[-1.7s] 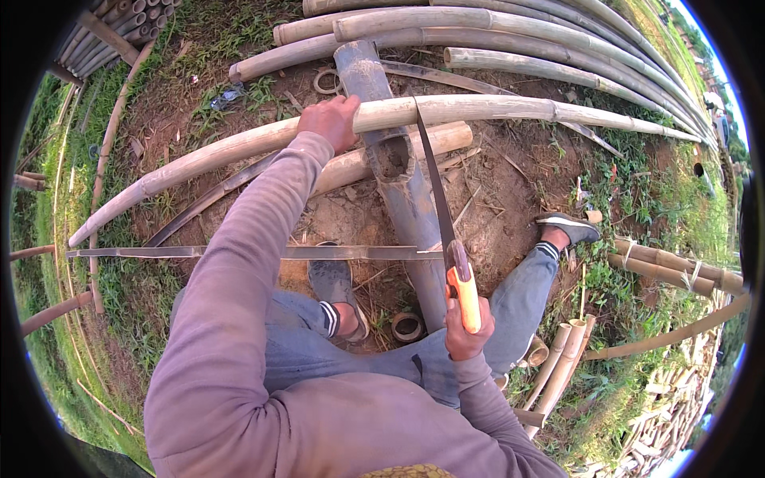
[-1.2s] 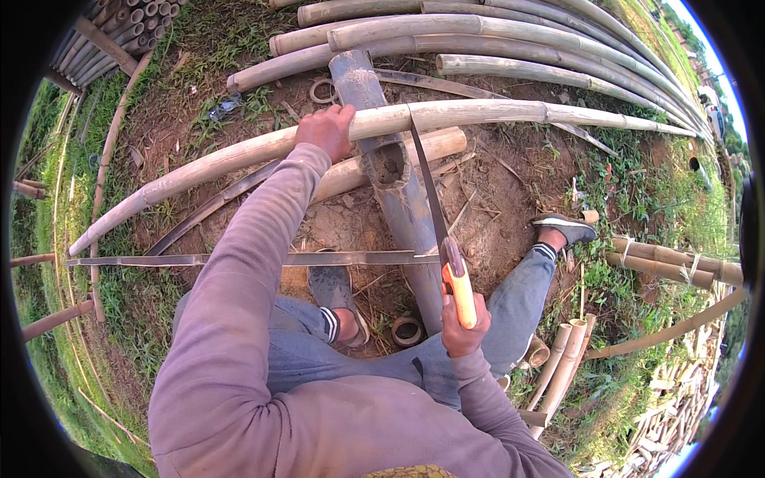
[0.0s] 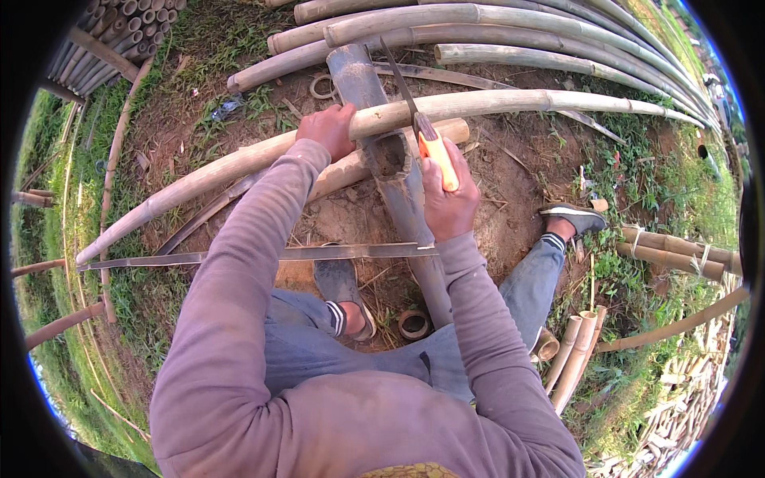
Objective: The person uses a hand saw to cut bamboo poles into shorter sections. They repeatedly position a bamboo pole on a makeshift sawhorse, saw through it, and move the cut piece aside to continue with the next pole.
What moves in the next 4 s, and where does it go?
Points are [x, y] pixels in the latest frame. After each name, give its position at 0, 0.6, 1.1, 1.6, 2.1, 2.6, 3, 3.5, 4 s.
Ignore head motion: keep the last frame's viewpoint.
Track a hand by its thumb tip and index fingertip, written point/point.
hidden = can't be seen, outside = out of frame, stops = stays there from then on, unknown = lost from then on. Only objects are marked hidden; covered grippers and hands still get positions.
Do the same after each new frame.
hand saw with orange handle: [421, 122] [412, 114] [408, 117] [402, 120] [401, 146] [404, 181] [399, 160] [508, 197] [507, 191]
pale bamboo pole section: [245, 160] [247, 162] [245, 159] [243, 158] [242, 160] [245, 157] [246, 154] [241, 172] [188, 240]
left hand: [347, 142]/[345, 116] [347, 145]/[344, 117] [343, 139]/[341, 112] [339, 137]/[337, 110] [338, 137]/[336, 109] [335, 136]/[333, 108] [336, 128]/[332, 102] [331, 150]/[331, 107] [346, 232]/[353, 183]
right hand: [431, 179]/[449, 156] [421, 167]/[443, 143] [417, 164]/[437, 141] [415, 169]/[433, 148] [419, 196]/[441, 169] [421, 219]/[446, 190] [419, 210]/[446, 182] [507, 272]/[539, 249] [458, 175]/[455, 159]

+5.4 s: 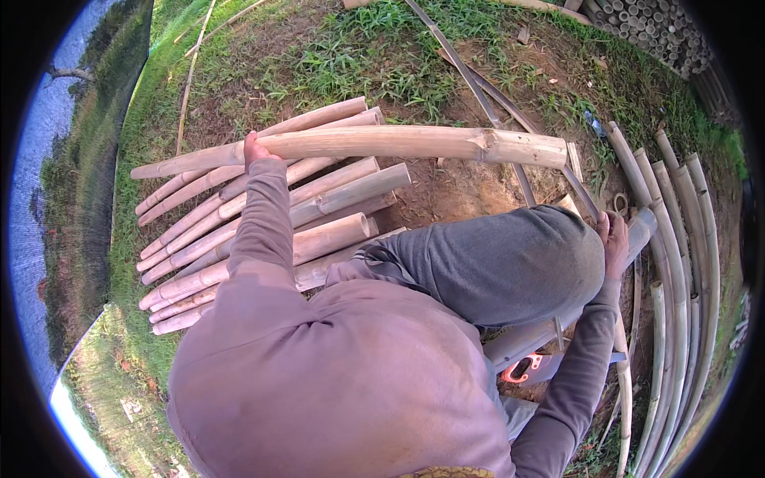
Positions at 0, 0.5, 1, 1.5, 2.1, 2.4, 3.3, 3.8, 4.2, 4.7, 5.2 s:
hand saw with orange handle: [547, 366] [554, 378] [539, 362] [537, 343] [543, 375] [558, 381] stops
pale bamboo pole section: [347, 142] [267, 194] [366, 130] stops
long pale bamboo pole: [624, 376] [624, 376] [624, 376] [633, 399] [659, 322] [644, 286] [564, 148] [572, 135] [576, 145] stops
thin bamboo measuring strip: [484, 102] [484, 102] [484, 102] [484, 102] [484, 102] [484, 102] [484, 102] [537, 110] [559, 109] [584, 97] [600, 83]
left hand: [251, 129]/[256, 134] [333, 167]/[311, 148] [544, 171]/[557, 152] [592, 302]/[611, 295] [579, 129]/[600, 125] outside [488, 29]/[487, 42] [480, 99]/[472, 104] [516, 75]/[514, 86] [515, 65]/[514, 63] [498, 40]/[501, 41]
right hand: [604, 215]/[608, 217] [596, 355]/[596, 359] [539, 382]/[538, 385] [501, 349]/[502, 352] [544, 360]/[535, 364] [638, 369]/[629, 347] [598, 313]/[618, 303] [586, 278]/[610, 271] [554, 310]/[566, 307] [574, 287]/[590, 283] [574, 255]/[588, 251]

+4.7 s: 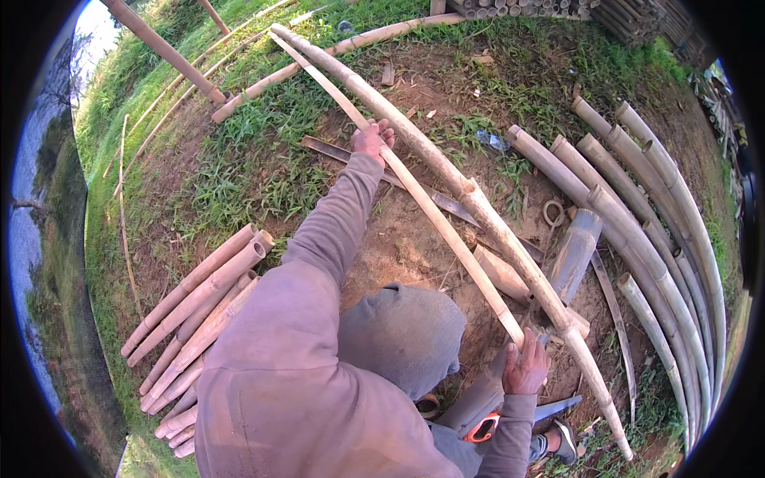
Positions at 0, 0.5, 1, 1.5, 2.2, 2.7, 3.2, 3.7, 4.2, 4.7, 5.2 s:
hand saw with orange handle: [540, 412] [540, 412] [540, 412] [540, 412] [529, 416] [514, 414] [517, 439] [483, 421] [482, 421] [483, 422] [528, 452]
long pale bamboo pole: [464, 191] [464, 191] [464, 191] [464, 191] [533, 296] [561, 328] [560, 319] [555, 308] [552, 308] [553, 308] [550, 301]
thin bamboo measuring strip: [406, 179] [403, 169] [407, 164] [445, 179] [457, 200] [521, 267] [526, 258] [479, 204] [476, 204] [478, 203] [436, 242]
left hand: [375, 124]/[374, 121] [351, 102]/[357, 100] [359, 103]/[362, 101] [429, 138]/[423, 113] [499, 269]/[523, 257] [517, 292]/[541, 275] [518, 284]/[541, 267] [523, 289]/[547, 272] [524, 291]/[547, 274] [525, 288]/[550, 274] [499, 322]/[523, 310]
right hand: [508, 345]/[529, 332] [496, 315]/[514, 303] [506, 308]/[522, 298] [527, 286]/[541, 276] [510, 398]/[518, 406] [475, 408]/[481, 417] [486, 445]/[486, 446] [448, 457]/[450, 451] [450, 457]/[450, 451] [453, 460]/[450, 453] [475, 467]/[491, 467]

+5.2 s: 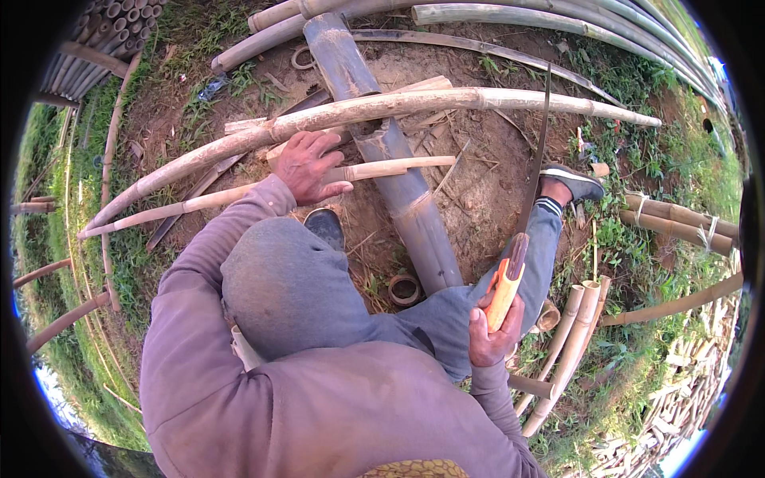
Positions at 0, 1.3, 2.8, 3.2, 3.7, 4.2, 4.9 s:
hand saw with orange handle: [522, 233] [427, 176] [449, 200] [445, 198] [448, 208] [437, 155] [412, 134]
long pale bamboo pole: [353, 110] [341, 115] [332, 111] [324, 114] [321, 113] [339, 113] [336, 113]
thin bamboo measuring strip: [251, 191] [291, 227] stops
left hand: [340, 176]/[340, 144] [317, 135]/[314, 116] [409, 96]/[392, 95] [403, 99]/[389, 95] [407, 94]/[389, 96] [326, 127]/[323, 92] [316, 128]/[315, 111]
right hand: [474, 308]/[497, 288] [451, 232]/[470, 209] [455, 268]/[482, 240] [457, 266]/[475, 238] [457, 274]/[479, 247] [450, 218]/[468, 193] [450, 172]/[463, 152]

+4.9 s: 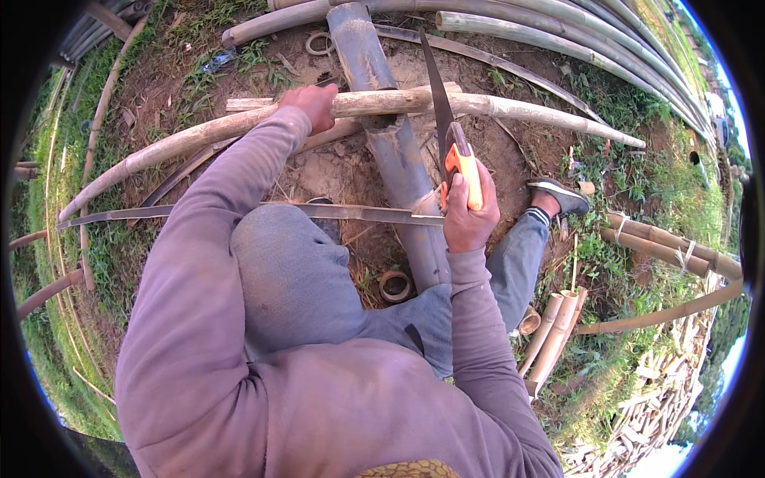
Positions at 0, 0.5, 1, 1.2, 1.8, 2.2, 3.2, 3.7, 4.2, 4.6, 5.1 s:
hand saw with orange handle: [449, 134] [450, 141] [452, 179] [449, 122] [449, 143] [456, 175] [445, 128] [442, 123] [456, 201] [454, 200] [454, 181]
left hand: [326, 116]/[326, 99] [329, 119]/[328, 101] [324, 120]/[324, 104] [326, 119]/[326, 100] [327, 126]/[326, 100] [329, 122]/[327, 101] [328, 128]/[333, 106] [332, 129]/[329, 108] [330, 127]/[329, 107] [328, 129]/[330, 111] [329, 129]/[331, 118]
right hand: [463, 174]/[475, 158] [460, 192]/[474, 174] [460, 230]/[476, 210] [455, 162]/[466, 148] [452, 201]/[472, 184] [458, 235]/[469, 228] [446, 178]/[452, 179] [444, 177]/[454, 172] [464, 264]/[480, 241] [458, 254]/[478, 231] [458, 236]/[480, 214]

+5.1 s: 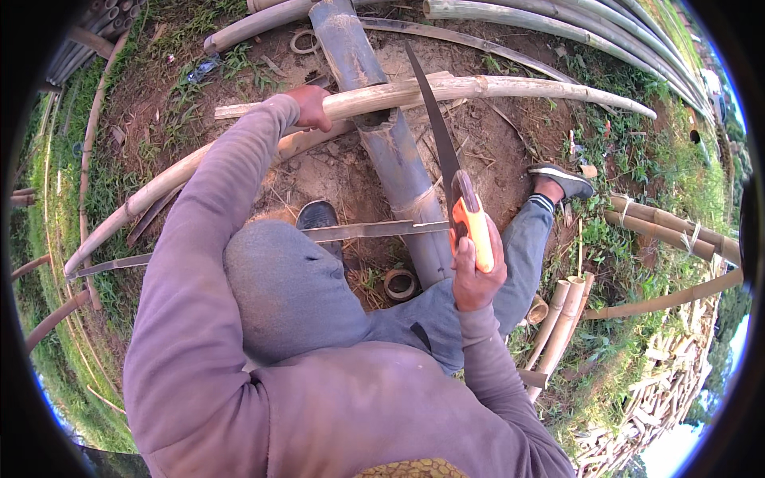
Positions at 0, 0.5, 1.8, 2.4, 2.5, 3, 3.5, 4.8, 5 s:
hand saw with orange handle: [457, 179] [445, 117] [471, 219] [459, 165] [449, 111] [462, 157] [454, 138] [506, 172] [506, 172]
long pale bamboo pole: [341, 105] [348, 105] [343, 106] [343, 105] [348, 103] [351, 105] [353, 102] [208, 169] [198, 177]
left hand: [325, 128]/[326, 116] [338, 124]/[333, 99] [330, 128]/[336, 105] [330, 129]/[338, 116] [333, 121]/[342, 104] [341, 121]/[337, 99] [343, 127]/[343, 105] [312, 143]/[312, 116] [348, 139]/[350, 104]
right hand: [463, 236]/[485, 212] [451, 165]/[468, 143] [482, 285]/[499, 255] [472, 222]/[487, 199] [462, 153]/[474, 133] [476, 212]/[491, 186] [463, 187]/[482, 165] [458, 141]/[483, 122] [477, 79]/[500, 65]

